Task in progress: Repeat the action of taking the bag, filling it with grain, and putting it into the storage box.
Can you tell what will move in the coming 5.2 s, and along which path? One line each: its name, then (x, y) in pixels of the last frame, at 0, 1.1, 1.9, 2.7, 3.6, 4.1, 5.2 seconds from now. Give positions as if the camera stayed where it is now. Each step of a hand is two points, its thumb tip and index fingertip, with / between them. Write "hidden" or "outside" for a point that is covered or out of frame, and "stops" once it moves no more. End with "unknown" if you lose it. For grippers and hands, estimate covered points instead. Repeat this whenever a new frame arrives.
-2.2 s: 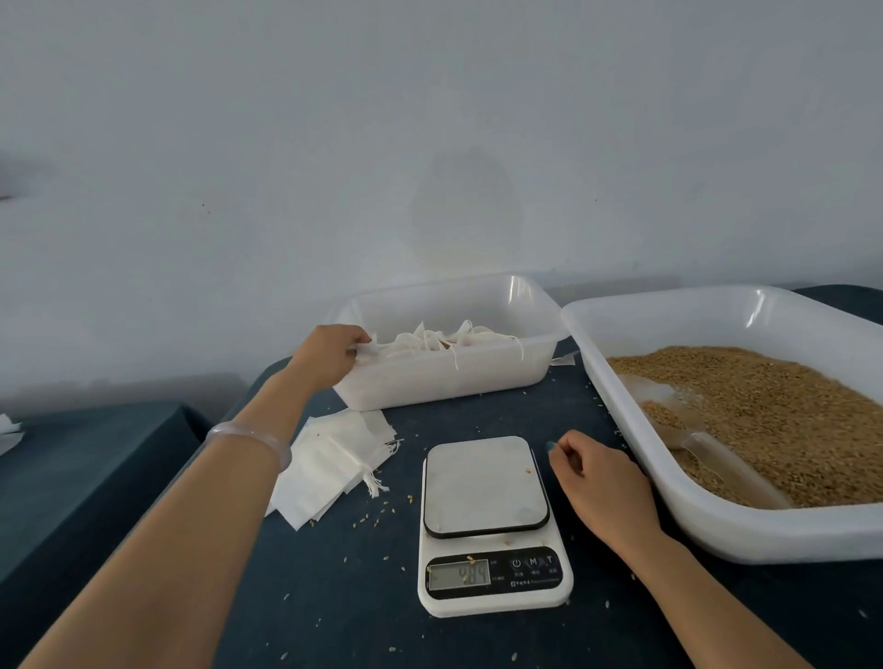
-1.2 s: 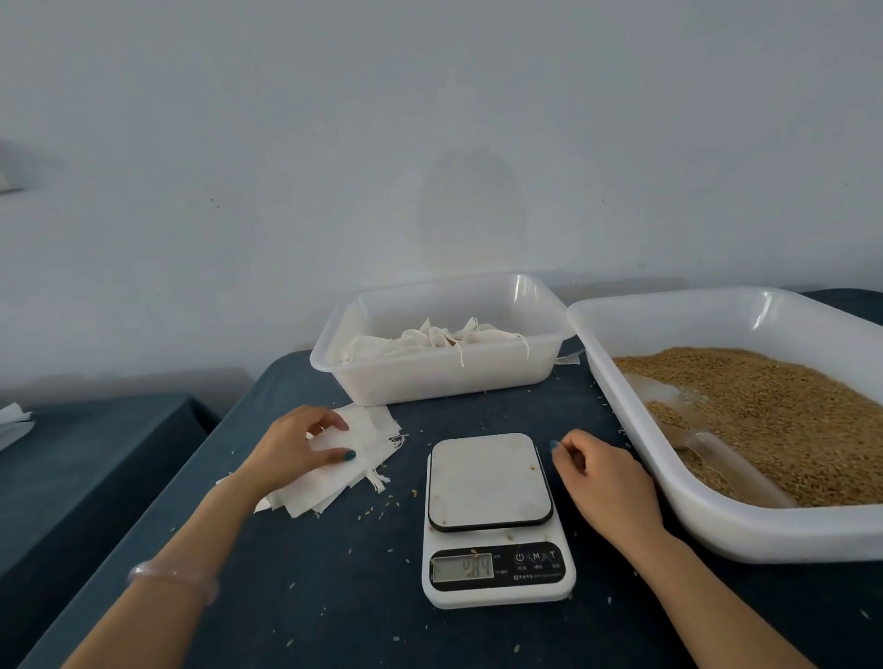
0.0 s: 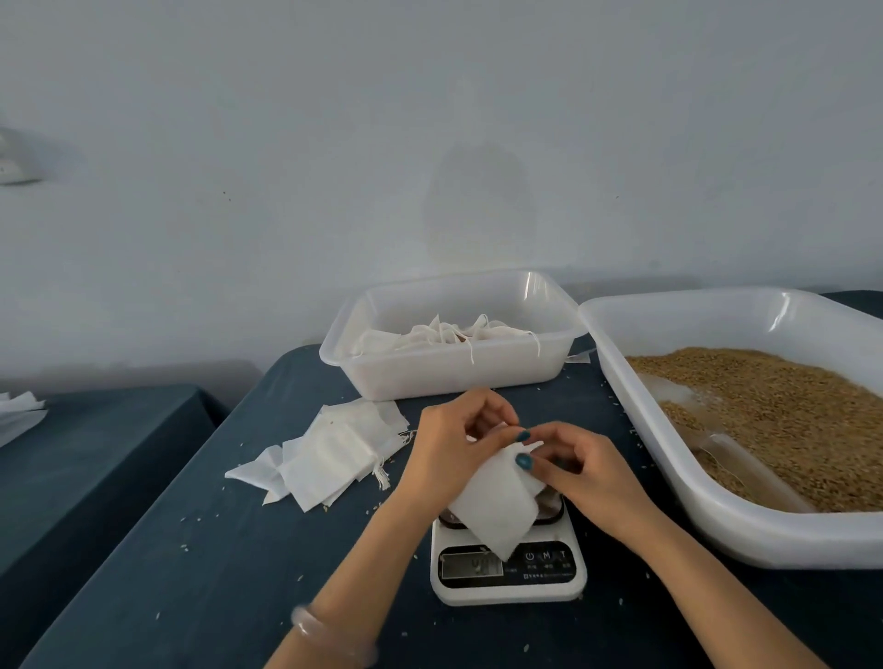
white drawstring filter bag: (497, 499) (505, 461) (505, 456) (506, 454) (508, 450) (502, 452) (462, 433)
left hand: (520, 430)/(515, 420) (494, 419)/(486, 435) (511, 437)/(503, 417) (508, 424)/(502, 415) (503, 470)/(496, 420) (503, 458)/(501, 426) (466, 442)/(460, 415)
right hand: (516, 459)/(517, 442) (529, 450)/(537, 437) (535, 446)/(563, 438) (539, 438)/(543, 440) (512, 469)/(518, 444) (508, 472)/(507, 457) (699, 418)/(748, 424)

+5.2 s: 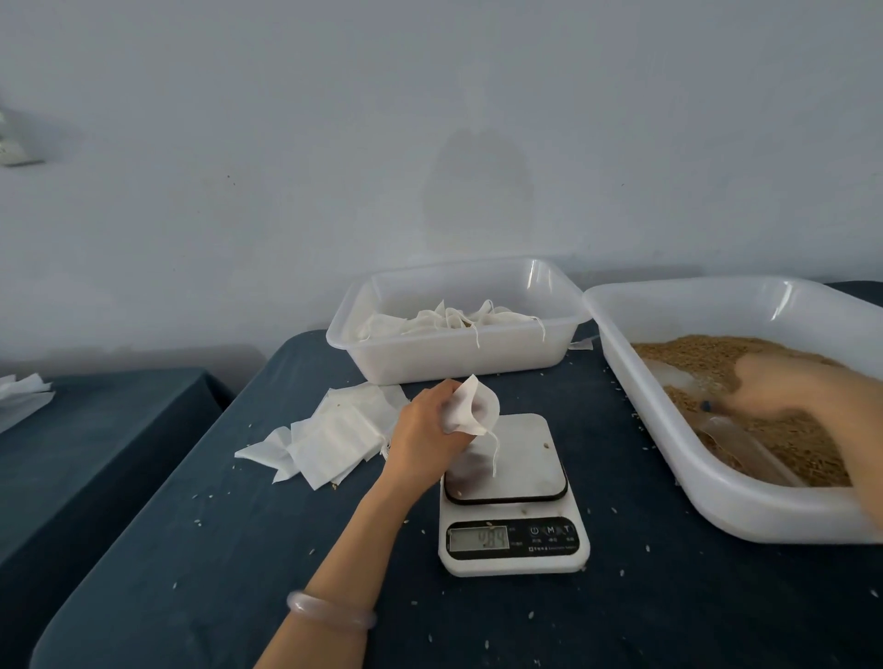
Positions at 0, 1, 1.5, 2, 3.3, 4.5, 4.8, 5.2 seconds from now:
clear plastic scoop: (705, 412) (738, 348) (682, 375) (695, 330) (593, 364) (574, 343) (576, 340) (581, 340)
left hand: (473, 422)/(466, 397) (459, 440)/(460, 424) (458, 439)/(459, 423) (472, 429)/(475, 412) (480, 428)/(473, 412) (499, 432)/(482, 413) stops
right hand: (700, 401)/(747, 407) (734, 367)/(752, 345) (672, 376)/(678, 392) (682, 331)/(689, 347) (607, 346)/(579, 338) (591, 323)/(564, 310) (596, 321)/(570, 310) (605, 324)/(579, 316)

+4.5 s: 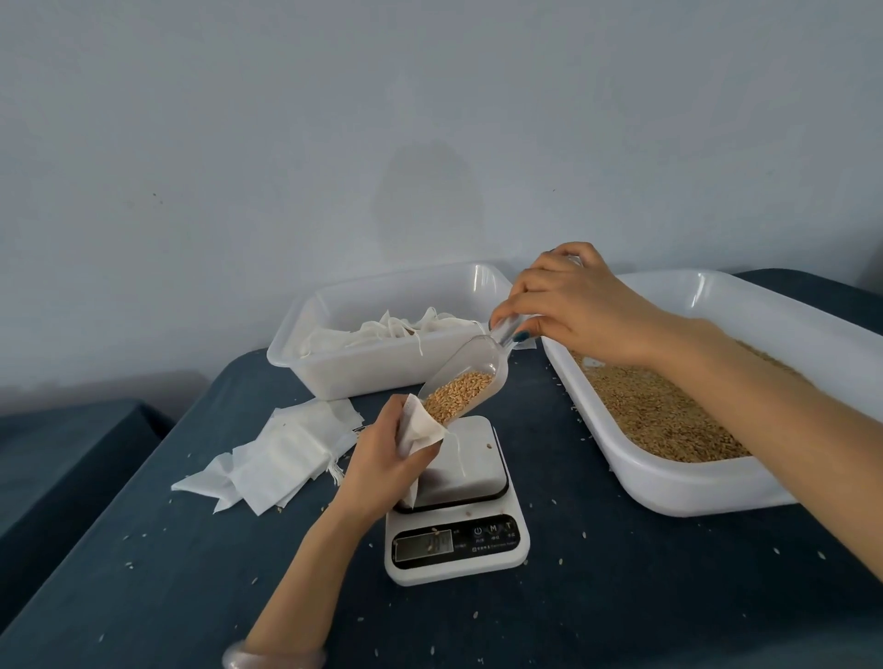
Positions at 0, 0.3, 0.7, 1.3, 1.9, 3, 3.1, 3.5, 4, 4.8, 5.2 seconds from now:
white drawstring filter bag: (418, 433) (416, 432) (413, 432) (388, 429) (403, 427) (439, 447) (439, 447) (439, 447) (444, 449) hidden hidden
clear plastic scoop: (497, 345) (500, 342) (507, 342) (544, 302) (638, 390) stops
left hand: (440, 437)/(423, 420) (438, 434)/(423, 422) (439, 431)/(422, 418) (391, 396)/(404, 411) (384, 391)/(397, 380) (353, 413)/(357, 405) (355, 415)/(359, 407) (365, 408)/(376, 406) (425, 402)/(410, 436) (358, 316)/(354, 313) (336, 339)/(339, 337)
right hand: (517, 324)/(492, 314) (522, 322)/(499, 313) (532, 324)/(508, 318) (567, 309)/(553, 298) (651, 387)/(659, 377) (504, 407)/(510, 432) (505, 407)/(513, 434) (506, 410)/(510, 433) (501, 413)/(510, 438) stops

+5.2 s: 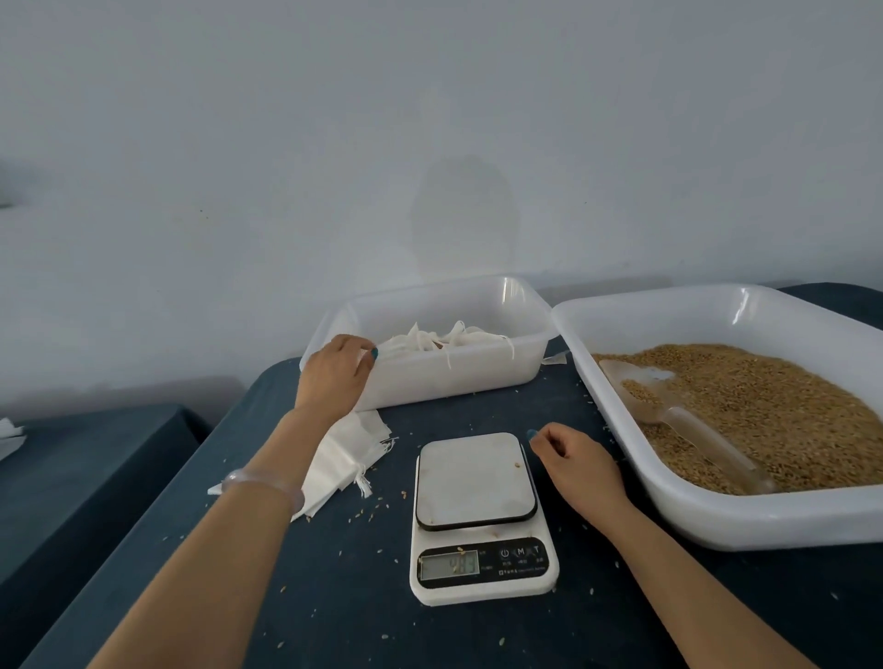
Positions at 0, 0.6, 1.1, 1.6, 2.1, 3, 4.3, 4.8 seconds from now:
white drawstring filter bag: (328, 468) (328, 468) (312, 468) (307, 440) (464, 467) (473, 457) (472, 459) (465, 451)
left hand: (365, 351)/(369, 349) (343, 451)/(329, 435) (319, 430)/(316, 430) (311, 394)/(316, 400) (497, 418)/(490, 416) (476, 428)/(473, 408) (509, 477)/(495, 415) (493, 464)/(483, 440)
right hand: (529, 432)/(538, 459) (530, 433)/(538, 458) (531, 432)/(537, 456) (531, 432)/(537, 456) (499, 442)/(491, 431) (509, 433)/(524, 423) (508, 451)/(503, 437) (496, 459)/(496, 450)

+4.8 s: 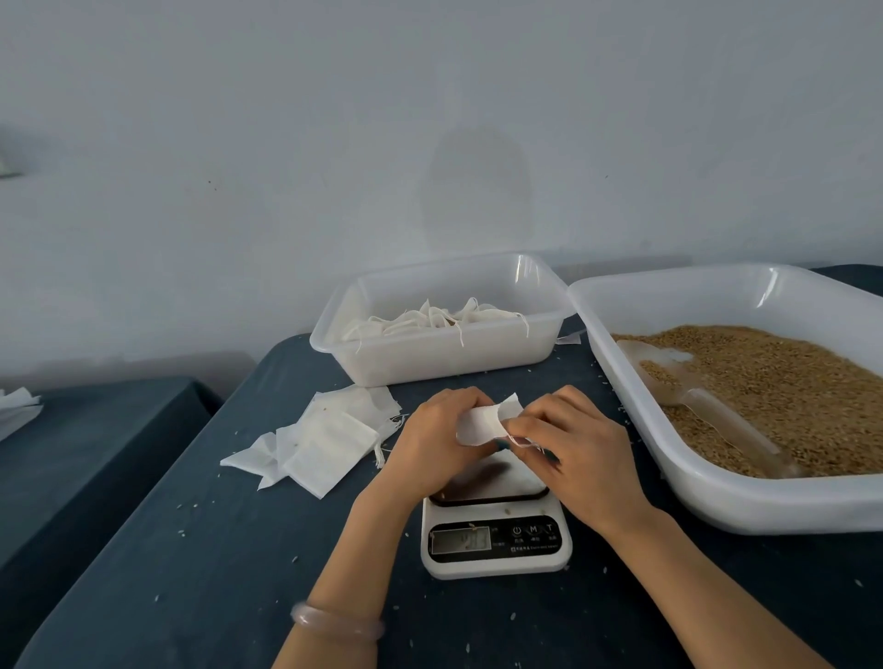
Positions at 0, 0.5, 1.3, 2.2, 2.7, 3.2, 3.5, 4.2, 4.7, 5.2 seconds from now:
white drawstring filter bag: (487, 423) (478, 416) (466, 410) (471, 414) (461, 405) (456, 396) (443, 394) (461, 407) (471, 412) (469, 408)
clear plastic scoop: (690, 395) (690, 395) (692, 390) (659, 360) (661, 335) (639, 299) (575, 331) (556, 340) (541, 335) (544, 327)
left hand: (506, 442)/(496, 417) (476, 436)/(478, 410) (472, 427)/(465, 404) (473, 435)/(470, 413) (479, 421)/(466, 400) (474, 413)/(464, 395) (461, 406)/(448, 392) (485, 421)/(466, 395) (496, 423)/(473, 396) (493, 417)/(472, 388)
right hand: (510, 436)/(510, 427) (539, 413)/(533, 401) (687, 394)/(681, 369) (658, 368)/(658, 365) (641, 342)/(661, 358) (650, 299)/(644, 313) (587, 327)/(572, 315) (576, 329)/(552, 321) (559, 325)/(537, 312) (562, 316)/(540, 301)

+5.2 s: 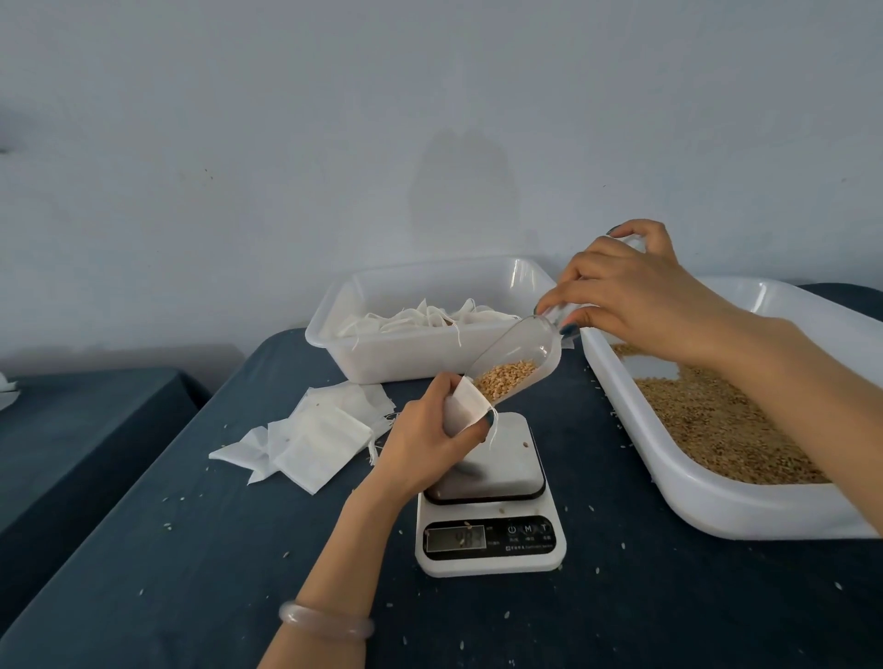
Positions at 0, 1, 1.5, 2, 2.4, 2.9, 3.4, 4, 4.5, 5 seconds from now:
white drawstring filter bag: (465, 408) (448, 409) (479, 427) (466, 432) (466, 432) (466, 432) (469, 433) (476, 431) (488, 273) hidden
clear plastic scoop: (546, 330) (617, 301) (682, 393) (685, 405) stops
left hand: (491, 418)/(470, 388) (450, 380)/(462, 379) (456, 394)/(479, 383) (393, 360)/(418, 362) (381, 369)/(392, 369) (389, 375)/(395, 376) (442, 376)/(420, 425) (461, 391)/(462, 404) (465, 267)/(477, 247) (535, 332)/(528, 312)
right hand: (563, 320)/(542, 304) (633, 306)/(627, 297) (682, 391)/(705, 393) (530, 344)/(530, 341) (546, 395)/(546, 409) (543, 400)/(543, 412) (543, 401)/(543, 412) (540, 404)/(541, 417) (536, 406)/(539, 419) (536, 410)/(539, 424)

